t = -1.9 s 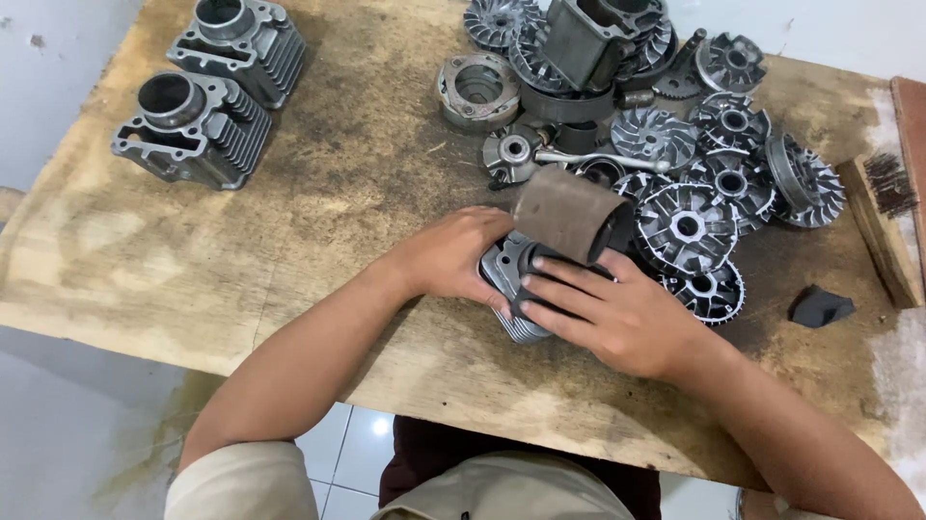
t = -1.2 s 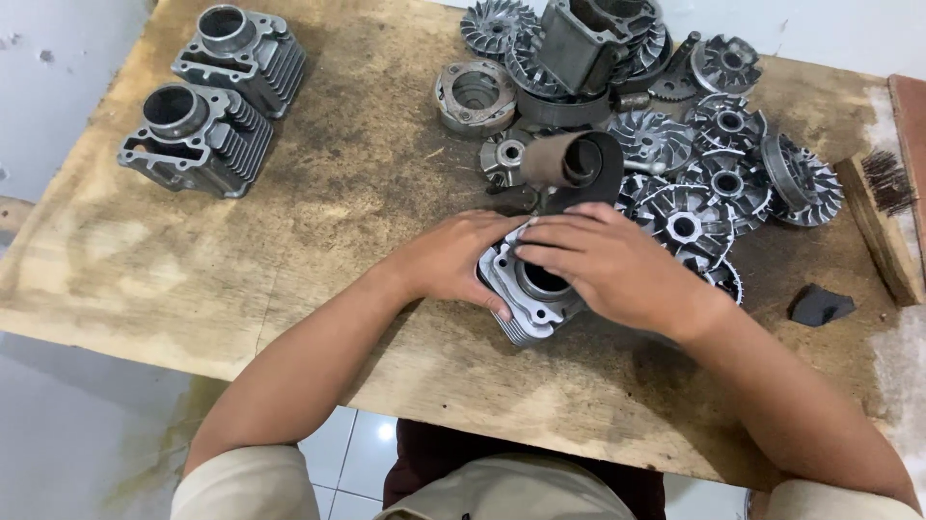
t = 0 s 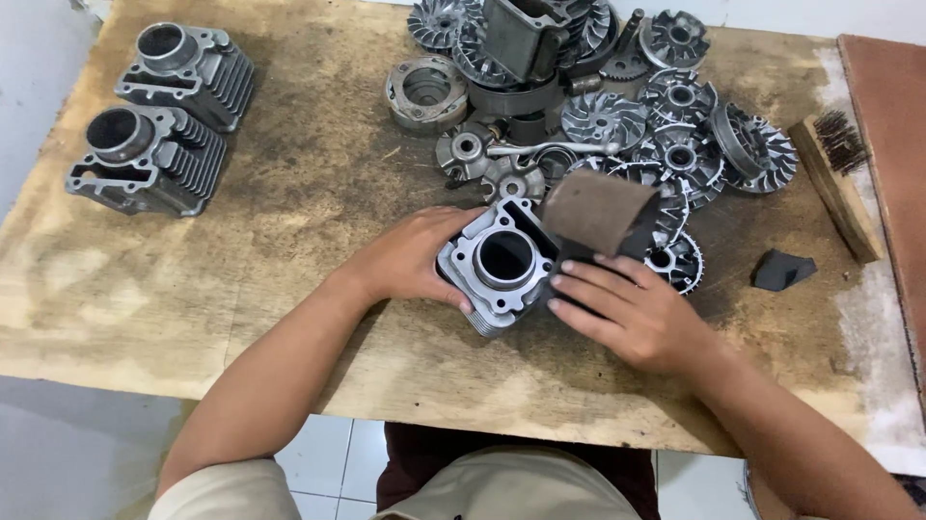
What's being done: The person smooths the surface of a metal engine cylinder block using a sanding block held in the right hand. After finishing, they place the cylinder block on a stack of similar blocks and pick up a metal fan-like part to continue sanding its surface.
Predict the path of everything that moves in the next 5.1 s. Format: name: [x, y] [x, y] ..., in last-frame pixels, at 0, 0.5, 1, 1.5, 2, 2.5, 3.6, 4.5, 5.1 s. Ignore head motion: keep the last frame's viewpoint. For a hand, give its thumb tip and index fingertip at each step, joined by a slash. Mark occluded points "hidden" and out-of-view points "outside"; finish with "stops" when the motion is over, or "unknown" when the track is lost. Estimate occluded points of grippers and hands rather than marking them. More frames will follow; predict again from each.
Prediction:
finned metal engine cylinder block: [501, 269] [504, 266] [514, 262] stops
brown sandpaper roll: [599, 221] [594, 243] [652, 229] [644, 237] [612, 242] [597, 247] [691, 213] [628, 205] [624, 202]
left hand: [472, 320]/[488, 213] [477, 323]/[494, 206] [484, 339]/[506, 209] [502, 338]/[510, 205] stops
right hand: [586, 315]/[551, 303] [565, 330]/[533, 307] [602, 314]/[581, 282] [580, 317]/[573, 280] [565, 339]/[549, 312] [562, 330]/[554, 306] [612, 303]/[604, 279] [597, 302]/[581, 275] [593, 297]/[583, 274]

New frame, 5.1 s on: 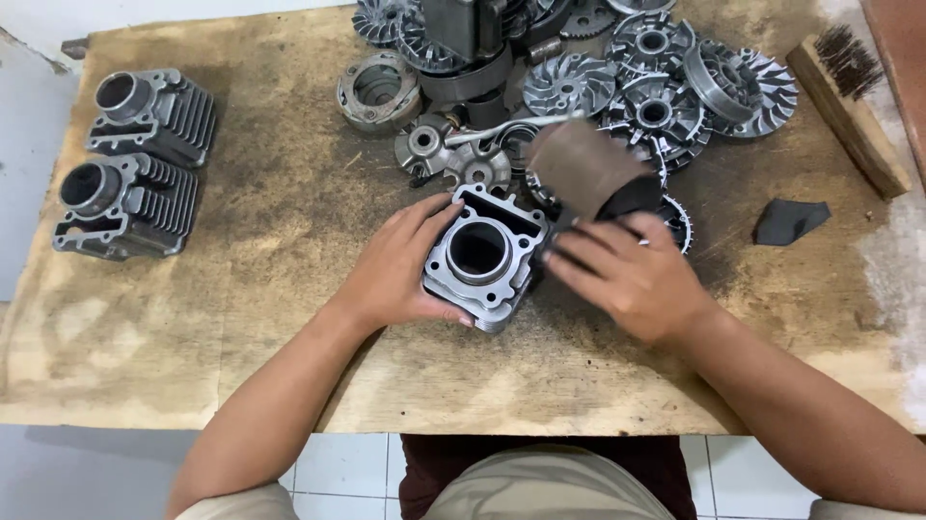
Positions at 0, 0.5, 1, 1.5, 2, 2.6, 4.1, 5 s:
finned metal engine cylinder block: [485, 257] [483, 265] [484, 270] [493, 264] [492, 264] [368, 262] [113, 301] [101, 298]
brown sandpaper roll: [592, 175] [781, 183] [748, 180] stops
left hand: [472, 334]/[462, 204] [434, 317]/[441, 195] [438, 348]/[442, 198] [455, 340]/[460, 220] [457, 342]/[449, 231] [340, 360]/[295, 246] [103, 362]/[51, 315] [99, 353]/[44, 312]
right hand: [566, 281]/[555, 259] [683, 237]/[673, 187] [584, 284]/[616, 243] [523, 353]/[557, 262] [491, 347]/[545, 259] [399, 346]/[423, 237] [137, 359]/[142, 278] [133, 350]/[135, 272]

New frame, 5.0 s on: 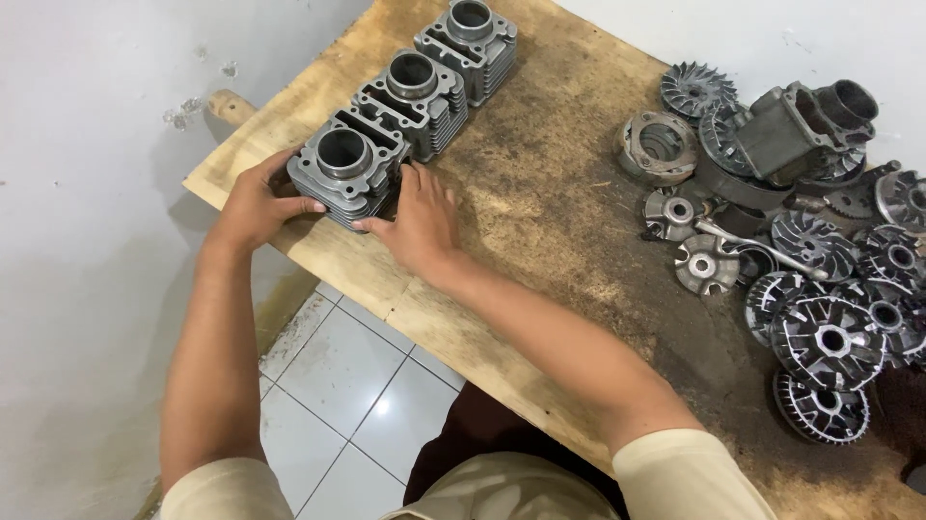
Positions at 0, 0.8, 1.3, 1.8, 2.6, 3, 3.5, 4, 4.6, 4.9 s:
finned metal engine cylinder block: [347, 166] [346, 195] stops
round ribbed metal variator pulley: [832, 341] [832, 341] [832, 341] [832, 341] [832, 341] [832, 341] [832, 341] [829, 360] [759, 379] [743, 353]
left hand: [335, 214]/[316, 152] [547, 375]/[522, 278] [687, 496]/[690, 416] [694, 485]/[690, 411] [693, 483]/[695, 410] [707, 497]/[718, 413] [779, 415]/[835, 333] [772, 383]/[867, 318] [748, 315]/[790, 339] [736, 294]/[783, 310]
right hand: [356, 228]/[401, 167] [607, 409]/[610, 335] [756, 493]/[756, 476] [765, 501]/[758, 496] [779, 489]/[777, 489] [780, 492]/[801, 471] [848, 443]/[917, 385] [798, 398]/[907, 361] [751, 443]/[853, 369] [868, 420]/outside

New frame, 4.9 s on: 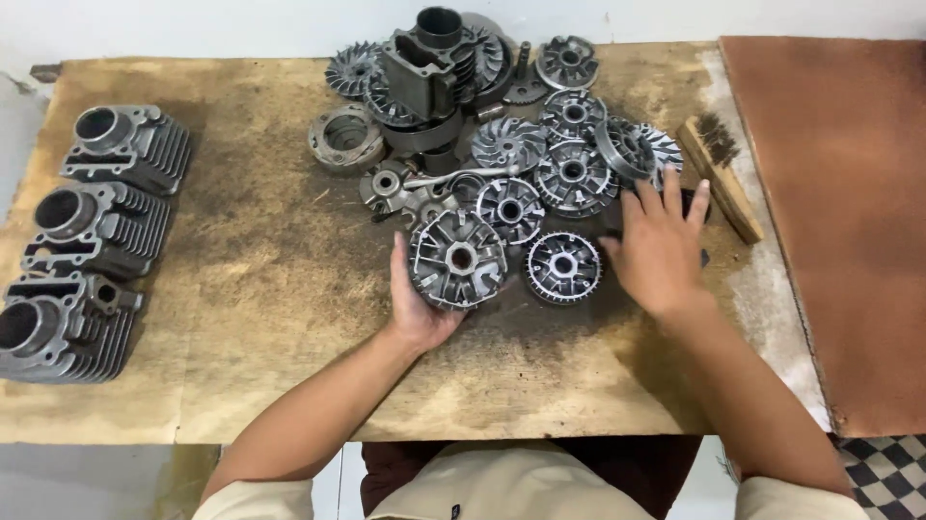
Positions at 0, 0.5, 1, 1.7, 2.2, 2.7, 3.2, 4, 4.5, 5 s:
brown sandpaper roll: [658, 211] [673, 157] [585, 211] [554, 207] [596, 194] [595, 189] [598, 190] [597, 201] [555, 226] [607, 185]
round ribbed metal variator pulley: [460, 259] [472, 274] [468, 287] [474, 282] [477, 281] [480, 284] [478, 282] [472, 271] [469, 265] [466, 264]
left hand: [390, 223]/[461, 207] [394, 231]/[467, 221] [403, 230]/[483, 236] [411, 231]/[480, 236] [414, 226]/[486, 231] [417, 237]/[482, 241] [419, 222]/[493, 226] [411, 227]/[480, 223] [406, 224]/[465, 216] [407, 223]/[466, 215]
right hand: [606, 246]/[627, 197] [594, 228]/[582, 223] [545, 287]/[536, 290] [546, 292]/[513, 283] [558, 278]/[529, 278] [558, 274]/[528, 274] [556, 275]/[527, 274] [554, 284]/[530, 279] [536, 291]/[506, 287] [561, 269]/[531, 264]

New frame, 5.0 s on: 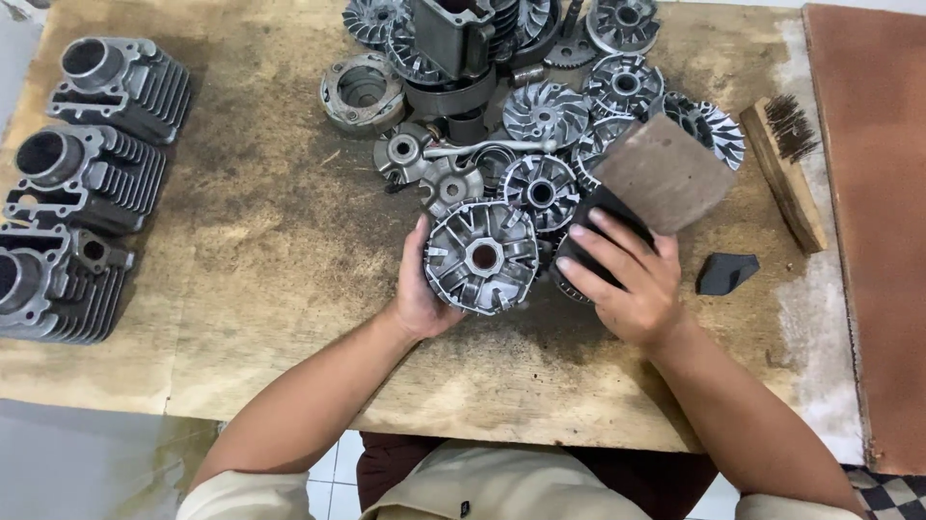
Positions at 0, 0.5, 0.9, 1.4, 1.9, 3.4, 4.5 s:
brown sandpaper roll: [657, 185] [579, 219] [571, 222] [630, 180] [579, 214] [654, 180] [582, 227]
round ribbed metal variator pulley: [483, 257] [482, 247] [486, 245] [479, 236] [481, 234] [483, 240] [488, 246]
left hand: [422, 207]/[488, 201] [413, 199]/[481, 191] [413, 205]/[482, 199] [403, 201]/[477, 186] [400, 196]/[480, 185] [415, 209]/[480, 195] [424, 209]/[482, 198]
right hand: [590, 277]/[556, 268] [555, 299]/[519, 287] [540, 301]/[512, 282] [568, 264]/[535, 251] [533, 292]/[505, 277] [580, 255]/[548, 243] [552, 294]/[519, 284]

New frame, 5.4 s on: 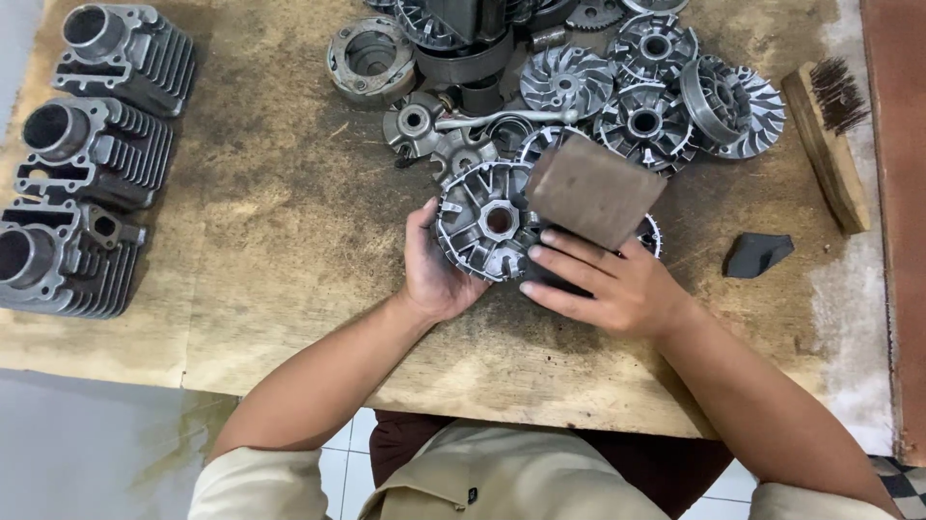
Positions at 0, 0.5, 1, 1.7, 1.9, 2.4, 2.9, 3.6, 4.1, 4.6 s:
brown sandpaper roll: [593, 198] [695, 162] [650, 169] [601, 165] [596, 160] [592, 152] [592, 161] [596, 172] [611, 176] [608, 168]
round ribbed metal variator pulley: [498, 221] [501, 224] [500, 223] [495, 204] [496, 202] [496, 206] [501, 217] [498, 216] [493, 217] [485, 209]
left hand: [431, 188]/[492, 175] [430, 182]/[504, 174] [429, 182]/[502, 172] [416, 177]/[488, 162] [422, 180]/[485, 162] [418, 177]/[487, 161] [421, 177]/[494, 164] [416, 176]/[489, 160] [412, 174]/[485, 158] [407, 167]/[478, 149]
right hand: [557, 296]/[524, 287] [611, 245]/[573, 233] [584, 265]/[545, 253] [564, 249]/[521, 238] [561, 244]/[519, 236] [563, 248]/[521, 241] [561, 259]/[515, 246] [563, 265]/[515, 247] [566, 262]/[529, 254] [565, 259]/[524, 248]

